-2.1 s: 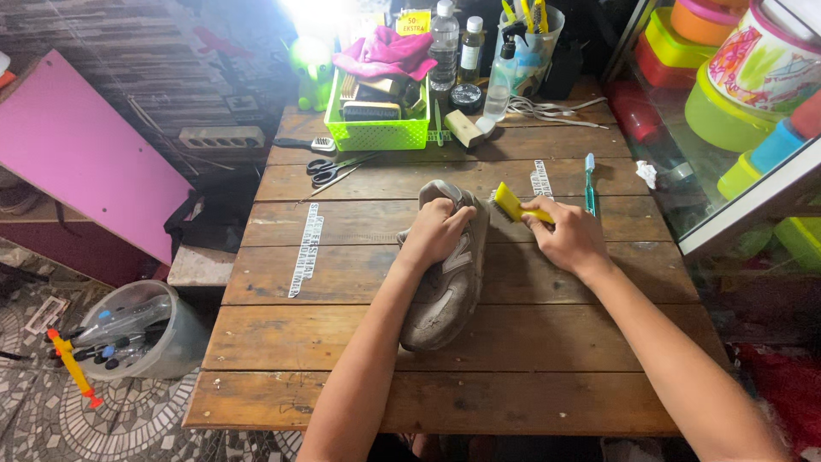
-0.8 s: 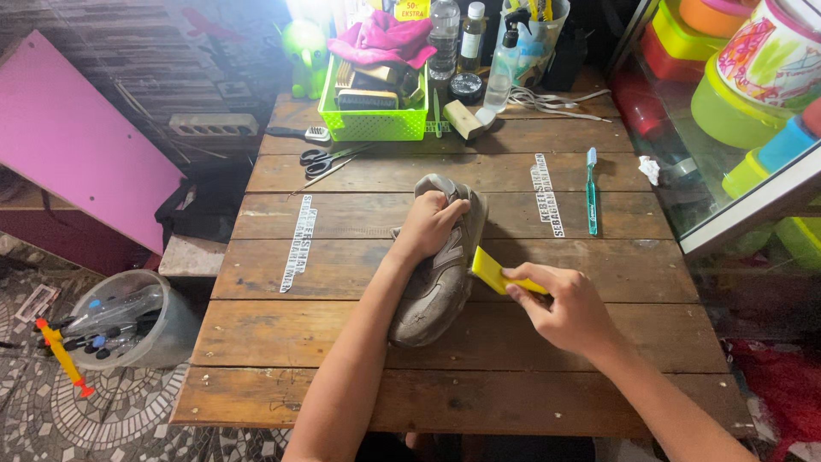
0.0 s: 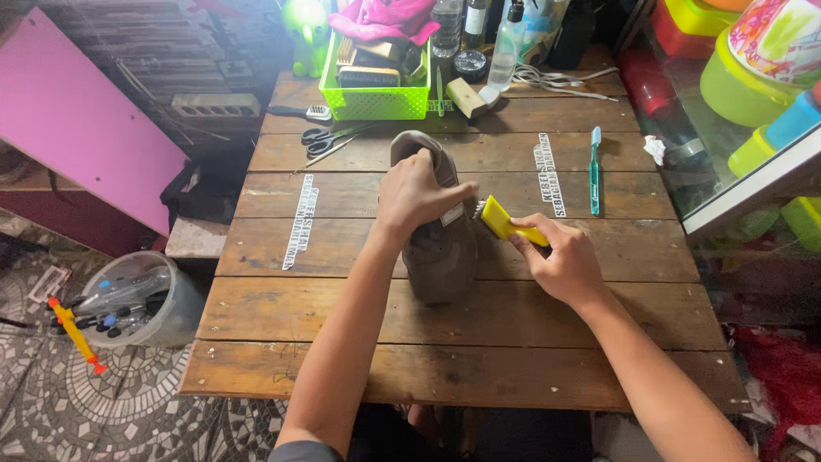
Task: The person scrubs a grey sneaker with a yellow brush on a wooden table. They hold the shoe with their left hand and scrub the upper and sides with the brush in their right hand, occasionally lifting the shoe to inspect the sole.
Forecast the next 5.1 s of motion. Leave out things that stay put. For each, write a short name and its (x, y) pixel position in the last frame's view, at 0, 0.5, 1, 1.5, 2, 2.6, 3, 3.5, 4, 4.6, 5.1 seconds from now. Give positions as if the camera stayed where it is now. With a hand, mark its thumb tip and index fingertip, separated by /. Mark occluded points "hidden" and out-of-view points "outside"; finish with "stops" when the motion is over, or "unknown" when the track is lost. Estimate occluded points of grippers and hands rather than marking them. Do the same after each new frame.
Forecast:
grey sneaker: (434, 217) (436, 214) (422, 203) (438, 208) (431, 213) (441, 236) (442, 235) (434, 230) (437, 231) stops
yellow scrub brush: (507, 223) (526, 215) (505, 233) (476, 265) (463, 285) (492, 261) (494, 261) (492, 274) (498, 266) (499, 266) (512, 263)
left hand: (471, 187)/(429, 177) (474, 221)/(448, 187) (453, 184)/(411, 165) (467, 204)/(444, 173) (449, 178)/(429, 180) (471, 199)/(449, 203) (468, 194)/(448, 200) (460, 188)/(442, 192) (463, 188)/(445, 191) (466, 191)/(448, 191) (470, 197)/(453, 199)
right hand: (512, 235)/(511, 224) (525, 229)/(530, 214) (510, 243)/(509, 235) (489, 272)/(475, 261) (477, 290)/(467, 281) (497, 271)/(496, 261) (499, 271)/(497, 262) (497, 279)/(494, 273) (503, 275)/(500, 267) (506, 272)/(503, 267) (524, 270)/(528, 268)

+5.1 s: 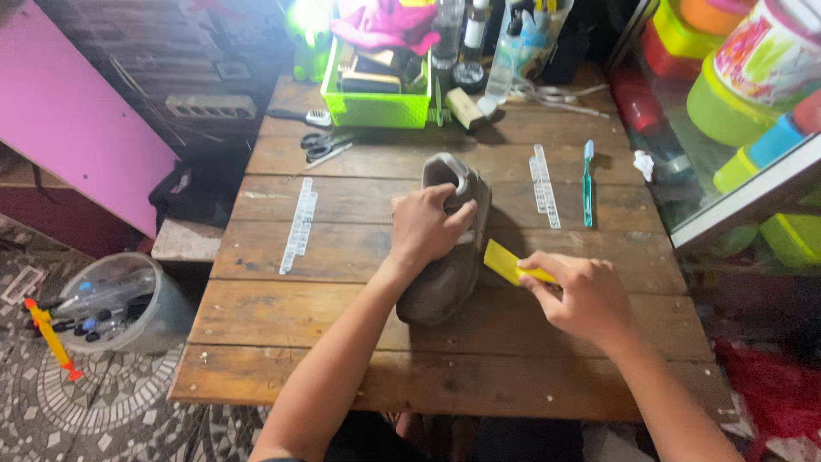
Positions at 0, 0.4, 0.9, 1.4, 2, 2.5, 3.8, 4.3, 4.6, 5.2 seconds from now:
yellow scrub brush: (514, 268) (502, 256) (514, 269) (504, 288) (501, 282) (505, 307) (512, 302) (507, 299) (504, 279) (507, 292)
right hand: (526, 275)/(530, 273) (513, 269)/(514, 266) (525, 283)/(526, 279) (515, 300)/(519, 298) (514, 299)/(513, 296) (516, 323)/(514, 312) (524, 316)/(521, 307) (520, 315)/(518, 308) (513, 298)/(512, 293) (516, 309)/(514, 303)

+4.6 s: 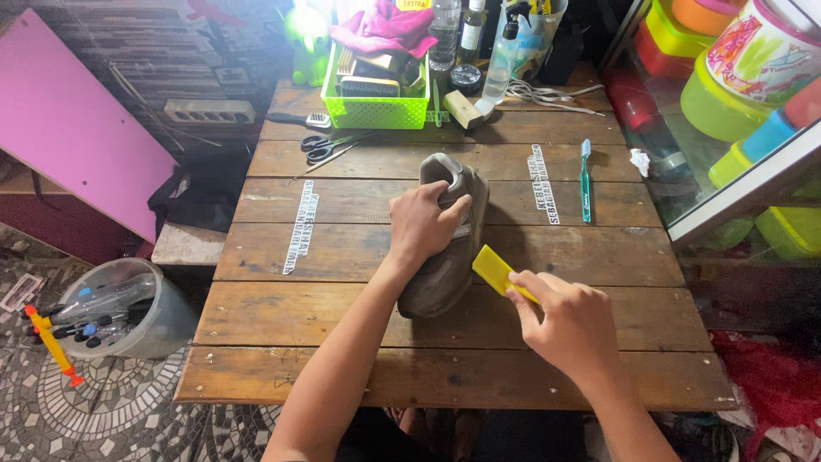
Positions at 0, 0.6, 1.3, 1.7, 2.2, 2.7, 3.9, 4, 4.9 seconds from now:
yellow scrub brush: (505, 276) (508, 289) (512, 272) (508, 295) (511, 292) (514, 290) (510, 258) (512, 286) (525, 283)
right hand: (514, 294)/(514, 290) (518, 306)/(516, 299) (523, 287)/(524, 283) (520, 308)/(520, 305) (524, 305)/(523, 298) (528, 306)/(526, 297) (519, 271)/(518, 267) (523, 299)/(525, 295) (539, 294)/(538, 289)

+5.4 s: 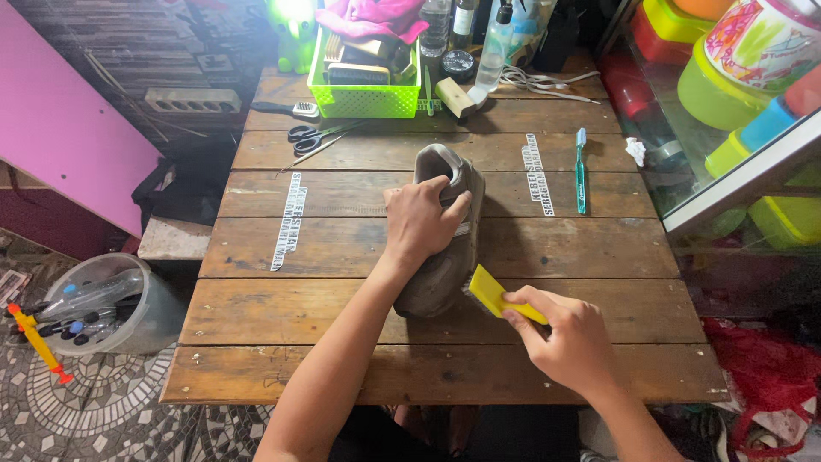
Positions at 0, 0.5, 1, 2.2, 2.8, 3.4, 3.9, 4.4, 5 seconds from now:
grey sneaker: (441, 232) (443, 233) (440, 232) (442, 233) (445, 232) (442, 230) (439, 230) (421, 203) (427, 151)
yellow scrub brush: (500, 299) (498, 289) (492, 284) (504, 302) (513, 292) (495, 321) (514, 290) (563, 274) (593, 274)
left hand: (469, 195)/(447, 199) (471, 195)/(448, 206) (466, 192)/(442, 200) (473, 198)/(452, 205) (471, 200)/(452, 199) (467, 193)/(446, 207) (465, 193)/(445, 205) (438, 159)/(417, 165) (439, 83)/(405, 105)
right hand: (508, 311)/(508, 307) (505, 304)/(505, 300) (499, 298)/(498, 293) (514, 318)/(513, 309) (519, 304)/(520, 302) (503, 335)/(503, 327) (522, 307)/(522, 297) (563, 287)/(570, 278) (588, 286)/(597, 279)

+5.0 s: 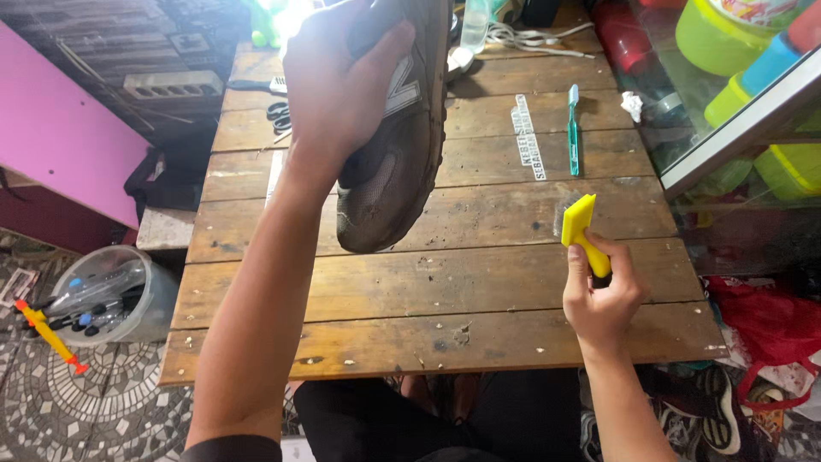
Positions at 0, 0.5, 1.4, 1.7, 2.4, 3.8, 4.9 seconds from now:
grey sneaker: (393, 109) (380, 122) (379, 132) (384, 134) (444, 215) (442, 220) (450, 224)
yellow scrub brush: (582, 234) (600, 228) (622, 233) (621, 234) (555, 234) (512, 210) (526, 217)
left hand: (398, 31)/(363, 58) (383, 58)/(336, 78) (385, 67)/(344, 86) (390, 66)/(364, 71) (471, 179)/(451, 183) (468, 174)/(445, 185) (481, 189)/(455, 196)
right hand: (577, 247)/(587, 239) (595, 245)/(604, 235) (613, 251)/(626, 242) (614, 252)/(626, 243) (554, 247)/(562, 239) (521, 224)/(520, 215) (537, 230)/(537, 228)

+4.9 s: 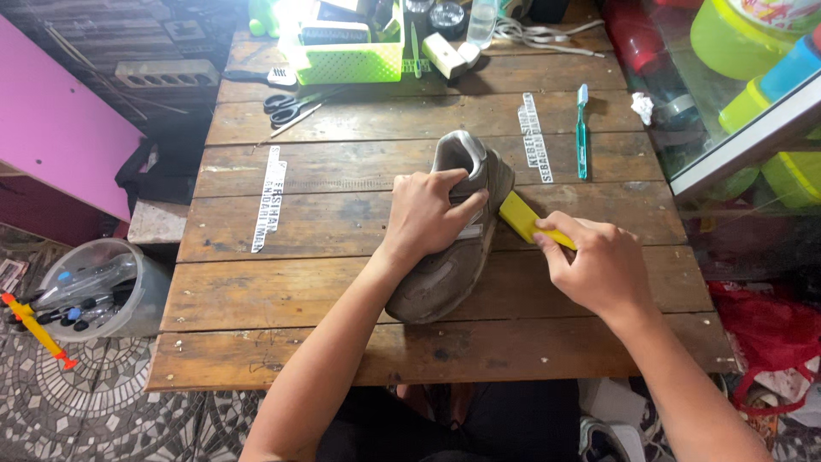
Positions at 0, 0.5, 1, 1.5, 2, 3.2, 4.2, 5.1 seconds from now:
grey sneaker: (452, 230) (452, 230) (447, 229) (452, 230) (445, 231) (445, 229) (434, 210) (439, 212)
yellow scrub brush: (531, 223) (536, 222) (531, 205) (535, 235) (519, 249) (502, 270) (486, 274) (507, 272)
left hand: (485, 194)/(457, 200) (487, 198)/(463, 199) (483, 194)/(456, 199) (487, 199)/(461, 202) (478, 193)/(457, 192) (475, 190)/(460, 176) (461, 169)/(438, 183) (467, 172)/(445, 188)
right hand: (543, 237)/(543, 235) (546, 237)/(548, 235) (541, 223)/(539, 217) (544, 253)/(543, 251) (528, 269)/(528, 263) (515, 291)/(510, 279) (495, 292)/(493, 282) (515, 289)/(516, 281)

